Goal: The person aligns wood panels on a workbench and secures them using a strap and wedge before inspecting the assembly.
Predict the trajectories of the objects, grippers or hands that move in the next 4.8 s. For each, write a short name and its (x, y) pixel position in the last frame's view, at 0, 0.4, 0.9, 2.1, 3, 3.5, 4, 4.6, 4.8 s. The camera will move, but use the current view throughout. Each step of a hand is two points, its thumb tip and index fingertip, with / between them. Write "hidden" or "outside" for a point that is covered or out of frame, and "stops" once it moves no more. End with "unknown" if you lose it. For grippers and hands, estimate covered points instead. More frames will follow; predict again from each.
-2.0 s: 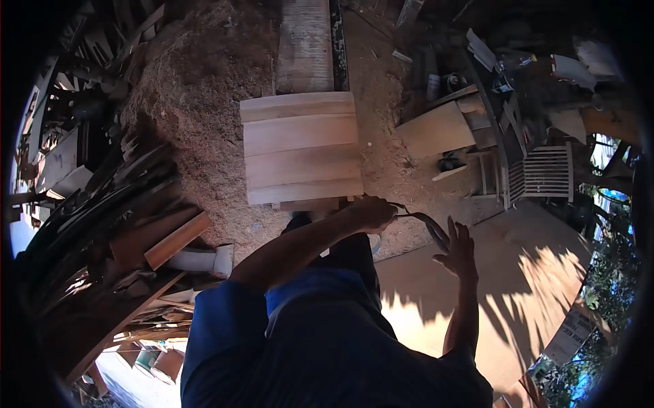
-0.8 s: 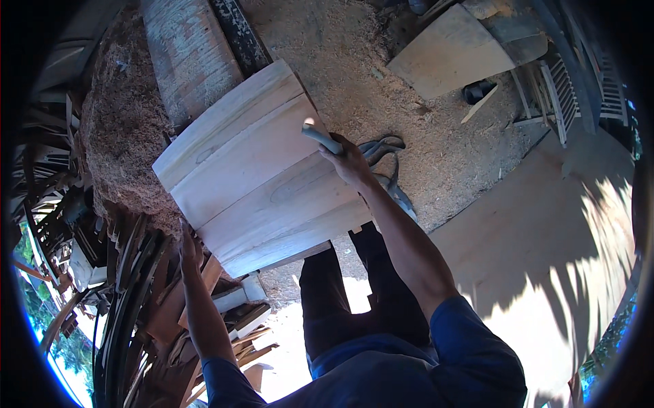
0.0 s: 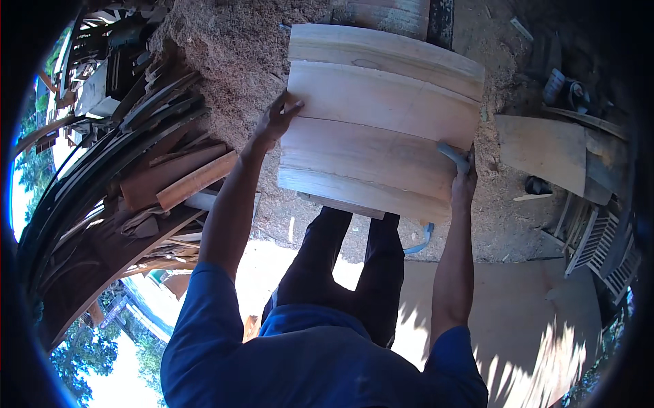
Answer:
pale wooden panel of joined boards: (378, 122) (383, 118) (384, 117) (462, 136) (451, 114) (433, 138) (436, 137) (450, 110) (430, 84)
dark rubber strap: (452, 154) (445, 160) (449, 168) (504, 148) (464, 97) (450, 165) (442, 223) (469, 190) (468, 144)
left hand: (301, 104)/(296, 94) (300, 106)/(296, 93) (289, 100)/(273, 87) (468, 74)/(458, 52) (468, 67)/(467, 62) (455, 60)/(452, 53) (459, 59)/(456, 51) (466, 69)/(469, 64) (467, 71)/(469, 65)
right hand: (464, 158)/(471, 145) (456, 162)/(467, 151) (465, 166)/(477, 155) (500, 161)/(504, 158) (447, 100)/(444, 94) (437, 187)/(435, 183) (392, 231)/(395, 231) (490, 156)/(500, 157) (487, 64)/(490, 57)

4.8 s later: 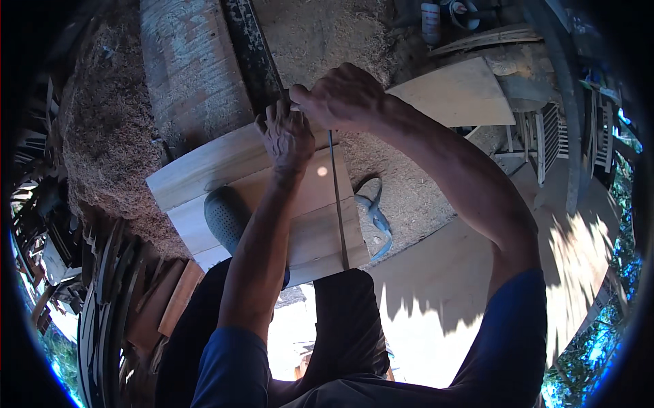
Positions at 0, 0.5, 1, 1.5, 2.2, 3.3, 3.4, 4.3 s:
pale wooden panel of joined boards: (255, 199) (259, 180) (283, 193) (282, 197) (273, 196) (284, 188) (291, 189) (280, 195)
dark rubber strap: (337, 199) (325, 186) (310, 198) (306, 199) (332, 201) (316, 197) (315, 196) (310, 202)
left hand: (302, 113)/(300, 104) (302, 116)/(299, 111) (293, 111)/(295, 103) (291, 99)/(284, 94) (308, 110)/(298, 105) (302, 111)/(295, 106) (303, 105)/(298, 99) (297, 99)/(290, 94)
right hand: (308, 104)/(308, 91) (277, 81)/(282, 76) (314, 156)/(306, 146) (337, 255)/(334, 253) (369, 264)/(377, 261) (306, 136)/(302, 124) (316, 163)/(315, 149) (326, 275)/(326, 273)

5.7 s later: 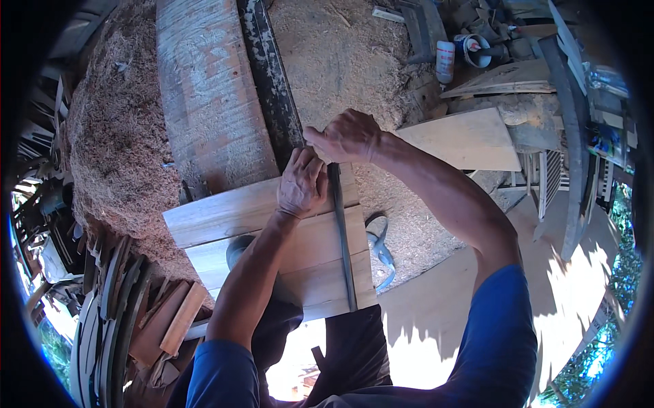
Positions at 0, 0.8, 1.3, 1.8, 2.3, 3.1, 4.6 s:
pale wooden panel of joined boards: (281, 245) (312, 235) (311, 240) (313, 238) (310, 236) (304, 238) (284, 251)
dark rubber strap: (342, 235) (335, 245) (329, 245) (331, 245) (331, 243) (336, 242) (338, 198)
left hand: (325, 170)/(321, 163) (330, 168)/(326, 152) (327, 165)/(318, 157) (329, 163)/(319, 157) (328, 165)/(319, 159) (327, 165)/(319, 159) (342, 169)/(330, 167)
right hand: (320, 147)/(317, 137) (312, 148)/(306, 148) (327, 178)/(318, 164) (328, 195)/(315, 188) (331, 183)/(319, 165) (347, 189)/(352, 186) (336, 208)/(341, 203)

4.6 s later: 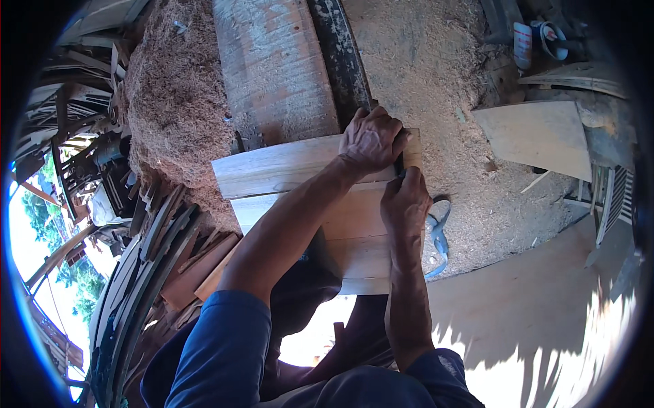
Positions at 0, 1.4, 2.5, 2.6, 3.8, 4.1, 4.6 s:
pale wooden panel of joined boards: (332, 216) (327, 209) (361, 201) (365, 201) (365, 203) (369, 201) (364, 198)
dark rubber strap: (400, 168) (397, 207) (387, 216) (387, 216) (384, 217) (384, 217) (389, 214)
left hand: (407, 137)/(394, 133) (396, 137)/(392, 122) (396, 129)/(387, 128) (396, 129)/(387, 127) (390, 128)/(381, 127) (392, 128)/(382, 128) (394, 131)/(384, 131)
right hand: (395, 179)/(402, 175) (379, 68)/(375, 79) (399, 167)/(382, 156) (399, 169)/(382, 158) (388, 164)/(378, 154) (386, 157)/(380, 154) (394, 155)/(383, 152)

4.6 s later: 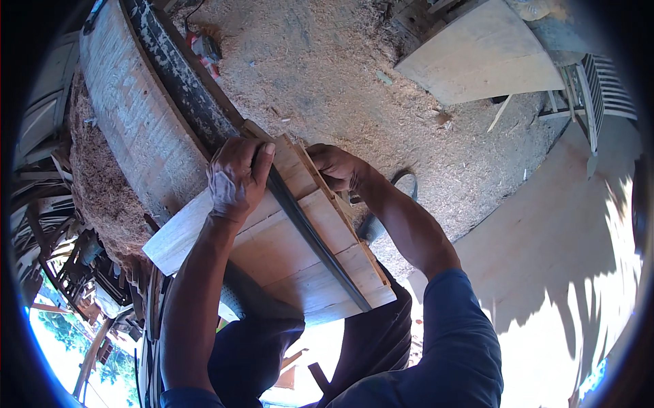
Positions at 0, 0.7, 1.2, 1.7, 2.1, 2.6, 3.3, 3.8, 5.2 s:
pale wooden panel of joined boards: (268, 240) (268, 244) (265, 246) (267, 247) (267, 246) (275, 242) (280, 246) (280, 246) (269, 255)
dark rubber strap: (315, 240) (319, 240) (323, 234) (324, 236) (324, 236) (314, 242) (315, 245) (305, 250) (331, 220)
blue-grey rubber strap: (407, 182) (407, 182) (407, 182) (407, 182) hidden hidden hidden (404, 205) hidden
left hand: (271, 148)/(263, 153) (275, 151)/(265, 151) (275, 145)/(264, 147) (274, 145)/(262, 147) (274, 143)/(262, 145) (274, 142)/(262, 139) (276, 142)/(264, 135) (251, 133)/(243, 118) (244, 227)/(195, 194)
right hand: (300, 168)/(289, 169) (303, 181)/(289, 168) (321, 170)/(295, 147) (308, 170)/(293, 152) (287, 107)/(277, 107) (292, 127)/(284, 123) (260, 97)/(256, 101) (410, 205)/(411, 196) (297, 169)/(306, 157)

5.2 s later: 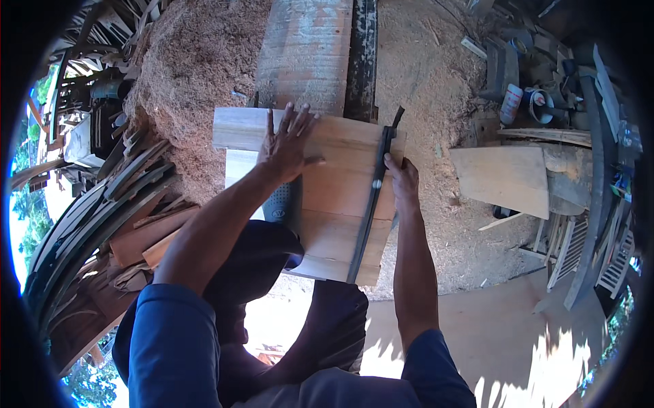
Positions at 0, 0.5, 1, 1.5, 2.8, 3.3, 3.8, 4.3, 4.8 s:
pale wooden panel of joined boards: (312, 194) (309, 194) (308, 191) (300, 188) (290, 183) (287, 183) (299, 189) stops
blue-grey rubber strap: hidden hidden (403, 184) (400, 187) outside (310, 50) stops
left hand: (323, 160)/(319, 113) (319, 167)/(320, 113) (317, 170)/(315, 116) (302, 161)/(296, 104) (313, 157)/(309, 107) (306, 114)/(313, 95) (283, 131)/(248, 153) (278, 130)/(249, 151) (277, 129)/(248, 149)
right hand: (387, 154)/(388, 153) (394, 154)/(392, 153) (385, 188)/(382, 186) (373, 180)/(372, 173) (190, 2)/outside (211, 111)/(196, 113) (231, 131)/(216, 126) stops

